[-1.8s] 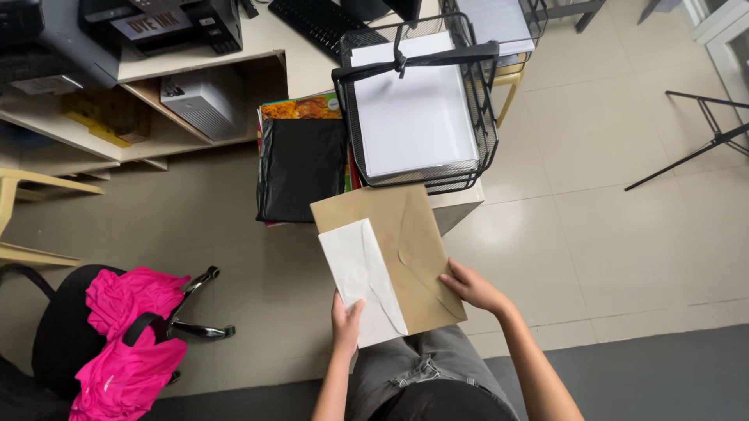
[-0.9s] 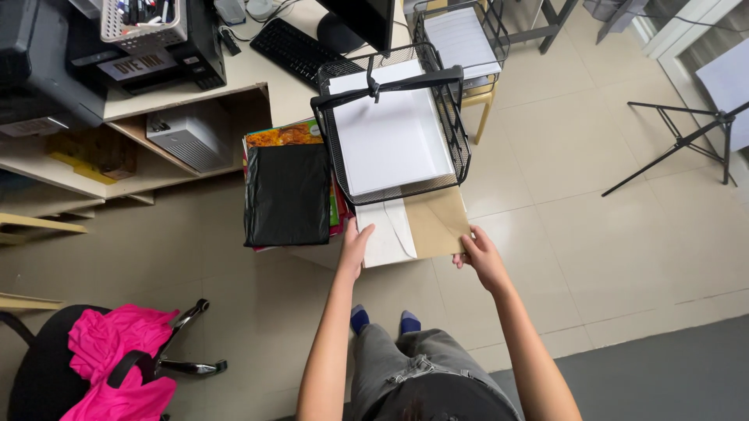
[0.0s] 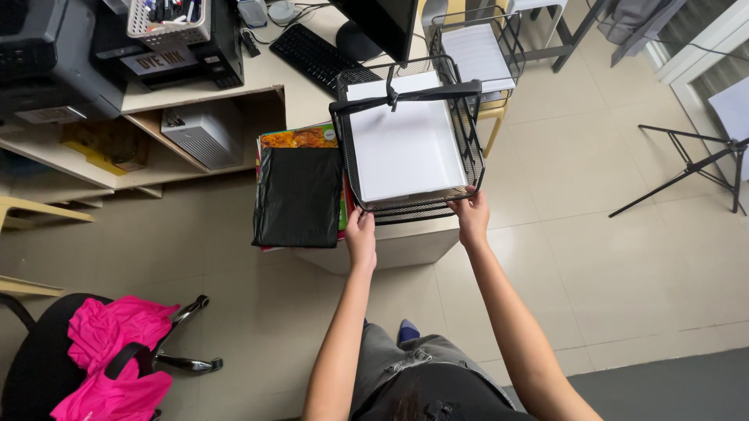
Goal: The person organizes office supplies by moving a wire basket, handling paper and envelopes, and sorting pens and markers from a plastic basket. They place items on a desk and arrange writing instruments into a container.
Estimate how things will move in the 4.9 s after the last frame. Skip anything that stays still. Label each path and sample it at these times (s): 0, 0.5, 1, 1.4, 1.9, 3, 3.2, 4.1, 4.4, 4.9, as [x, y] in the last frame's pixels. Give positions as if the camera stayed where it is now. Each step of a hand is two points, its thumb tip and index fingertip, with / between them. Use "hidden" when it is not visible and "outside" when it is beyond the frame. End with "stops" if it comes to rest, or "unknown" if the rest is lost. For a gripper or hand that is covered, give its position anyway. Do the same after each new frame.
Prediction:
black plastic-wrapped pack: [300, 196] [300, 196] [283, 210] [272, 195] [267, 190] [274, 223] [271, 226] [276, 214] [274, 208] [271, 217]
left hand: [370, 213]/[370, 205] [363, 221]/[358, 211] [270, 236]/[262, 228] [275, 232]/[273, 226] [279, 228]/[260, 212] [273, 239]/[255, 227] [268, 242]/[252, 231] [271, 226]/[257, 222] [276, 233]/[263, 224] [276, 229]/[264, 215]
right hand: [461, 193]/[465, 186] [451, 223]/[456, 213] [333, 255]/[344, 240] [322, 232]/[335, 224] [329, 225]/[339, 214] [329, 235]/[347, 226] [329, 240]/[350, 231] [329, 232]/[346, 215] [322, 231]/[343, 206] [331, 229]/[342, 220]

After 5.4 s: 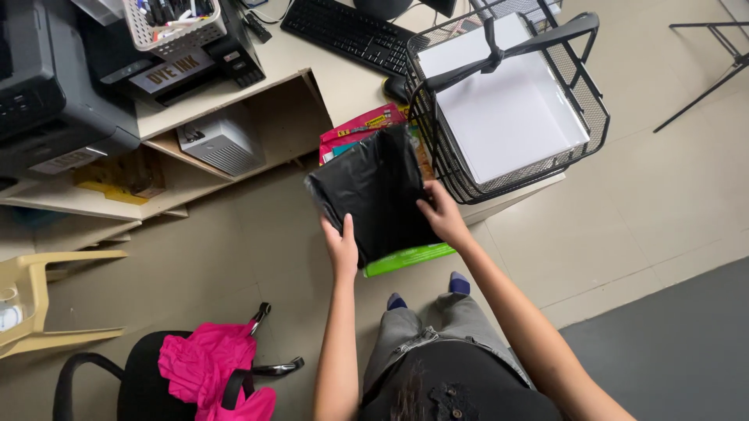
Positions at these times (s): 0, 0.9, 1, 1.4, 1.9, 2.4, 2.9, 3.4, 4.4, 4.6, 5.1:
black plastic-wrapped pack: [377, 196] [427, 263] [437, 269] [484, 269] [522, 237] [536, 210] hidden hidden hidden hidden hidden
stack of A4 photo paper packs: [407, 257] [407, 257] [407, 257] [407, 257] [407, 257] [407, 257] [407, 257] [415, 216] [396, 173] [388, 155] [401, 179]
left hand: [347, 216]/[326, 204] [394, 274]/[391, 267] [406, 278]/[402, 270] [447, 272]/[446, 261] [470, 219]/[466, 213] [499, 228]/[494, 225] [484, 228]/[486, 223] [380, 236]/[362, 232] [360, 206]/[353, 190] [348, 187]/[336, 168] [375, 197]/[369, 184]
right hand: [417, 203]/[419, 189] [460, 264]/[460, 256] [471, 269]/[472, 263] [526, 271]/[528, 265] [573, 248]/[561, 245] [574, 188]/[574, 185] [562, 212]/[568, 198] [448, 236]/[454, 207] [448, 197]/[455, 182] [439, 181]/[449, 158] [436, 196]/[454, 164]

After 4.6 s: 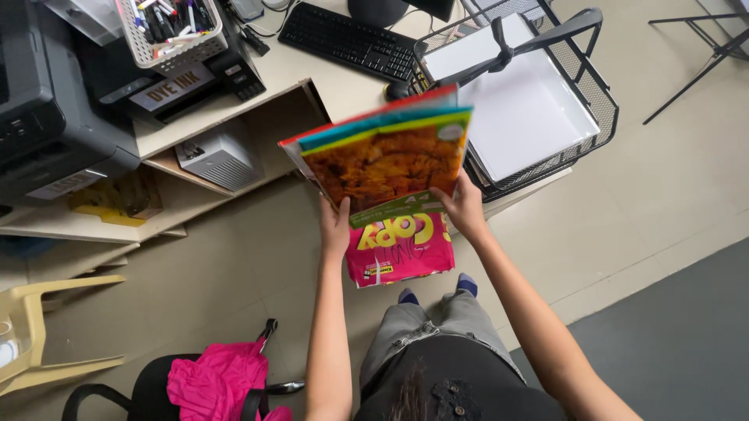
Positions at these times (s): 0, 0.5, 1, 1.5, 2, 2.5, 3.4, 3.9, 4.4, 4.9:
stack of A4 photo paper packs: [384, 165] [398, 189] [397, 183] [387, 204] [386, 198] [378, 177] [425, 256] [479, 287] [522, 279] [529, 243]
left hand: [345, 199]/[333, 181] [372, 208]/[366, 195] [367, 205]/[355, 189] [362, 229]/[341, 220] [370, 222]/[355, 223] [354, 219]/[338, 205] [395, 288]/[367, 274] [450, 313]/[432, 302] [489, 300]/[473, 292] [492, 259]/[474, 250]
right hand: [434, 189]/[444, 167] [432, 205]/[449, 173] [436, 204]/[450, 175] [427, 228]/[439, 205] [429, 210]/[436, 186] [429, 205]/[435, 187] [470, 280]/[471, 259] [518, 296]/[511, 275] [558, 294]/[551, 274] [566, 253]/[559, 237]

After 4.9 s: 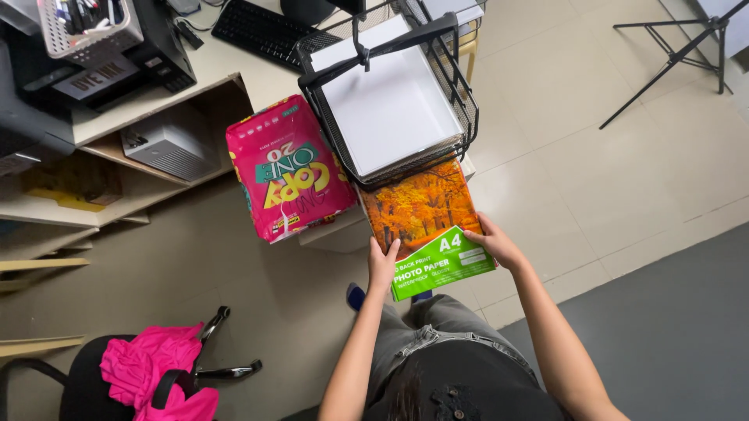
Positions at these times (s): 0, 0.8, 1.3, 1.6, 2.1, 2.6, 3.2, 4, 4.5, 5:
stack of A4 photo paper packs: [424, 220] [432, 204] [431, 198] [425, 188] [416, 176] [414, 171] [418, 171] hidden hidden hidden
left hand: [397, 239]/[384, 232] [391, 200]/[384, 195] [387, 200]/[383, 192] [391, 211]/[385, 203] [379, 197]/[367, 189] [370, 191]/[369, 182] [377, 211]/[372, 203] [301, 270]/[298, 261] [189, 262]/[190, 254] [125, 184]/[127, 176]
right hand: [464, 231]/[462, 216] [478, 195]/[467, 197] [460, 204]/[447, 208] [453, 187]/[441, 190] [433, 165]/[427, 162] [431, 161]/[424, 164] [409, 208]/[405, 211] [310, 261]/[299, 250] [202, 264]/[183, 251] [120, 179]/[112, 170]

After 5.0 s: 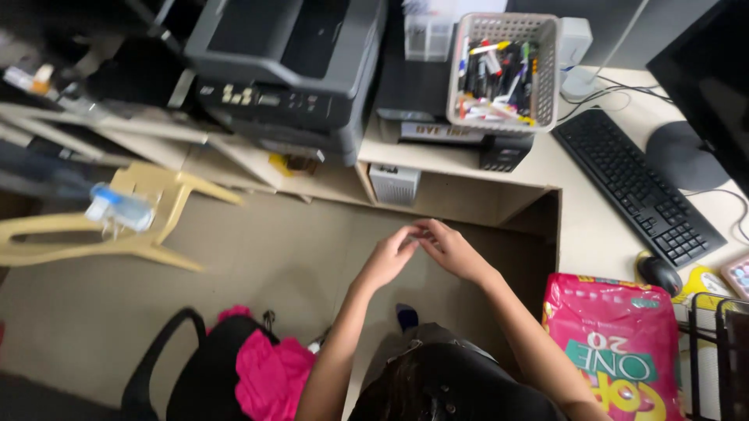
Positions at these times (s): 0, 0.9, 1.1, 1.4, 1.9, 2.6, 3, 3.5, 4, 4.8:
bunch of black markers: hidden hidden hidden [458, 80] [467, 76] [465, 89] [468, 57] [401, 56] [387, 64] [406, 62]
left hand: [417, 243]/[419, 230] [442, 102]/[448, 95] [446, 100]/[449, 95] [446, 101]/[450, 93] [459, 82]/[470, 62] [454, 102]/[467, 84] [444, 98]/[458, 74] [394, 96]/[403, 78] [384, 80]/[385, 61] [400, 84]/[408, 53]
right hand: [423, 243]/[418, 225] [441, 107]/[443, 82] [445, 104]/[444, 84] [455, 100]/[459, 77] [468, 84]/[474, 73] [461, 116]/[471, 89] [472, 77]/[474, 63] [410, 85]/[407, 63] [391, 83]/[393, 63] [410, 81]/[412, 63]

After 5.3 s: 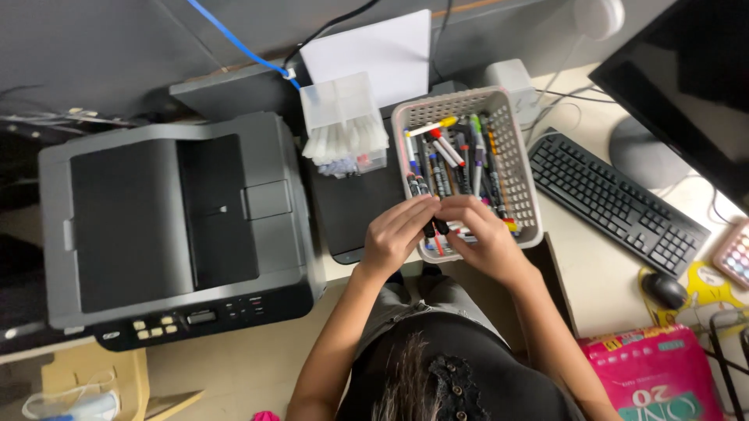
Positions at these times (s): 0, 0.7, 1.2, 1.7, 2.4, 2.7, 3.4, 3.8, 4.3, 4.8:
bunch of black markers: [426, 207] [457, 181] [468, 174] hidden hidden hidden hidden hidden hidden hidden
bunch of blue-grey capped pens: hidden [465, 138] [465, 138] [460, 139] [450, 138] [450, 143] [484, 137] [472, 142] [410, 193] [332, 223]
blue-grey capped pen: hidden hidden hidden hidden hidden hidden hidden hidden [460, 173] [377, 159]
left hand: [423, 227]/[435, 203] [443, 198]/[452, 194] [455, 181]/[463, 179] [451, 154]/[452, 149] [447, 148]/[443, 135] [459, 162]/[452, 138] [497, 152]/[486, 134] [481, 150]/[478, 141] [422, 205]/[429, 201] [344, 222]/[355, 213]
right hand: [450, 231]/[443, 212] [462, 184]/[474, 154] [483, 185]/[479, 159] [481, 155]/[470, 146] [445, 141]/[460, 127] [449, 149]/[456, 137] [488, 132]/[480, 128] [491, 141]/[486, 130] [478, 173]/[473, 153] [382, 191]/[376, 172]

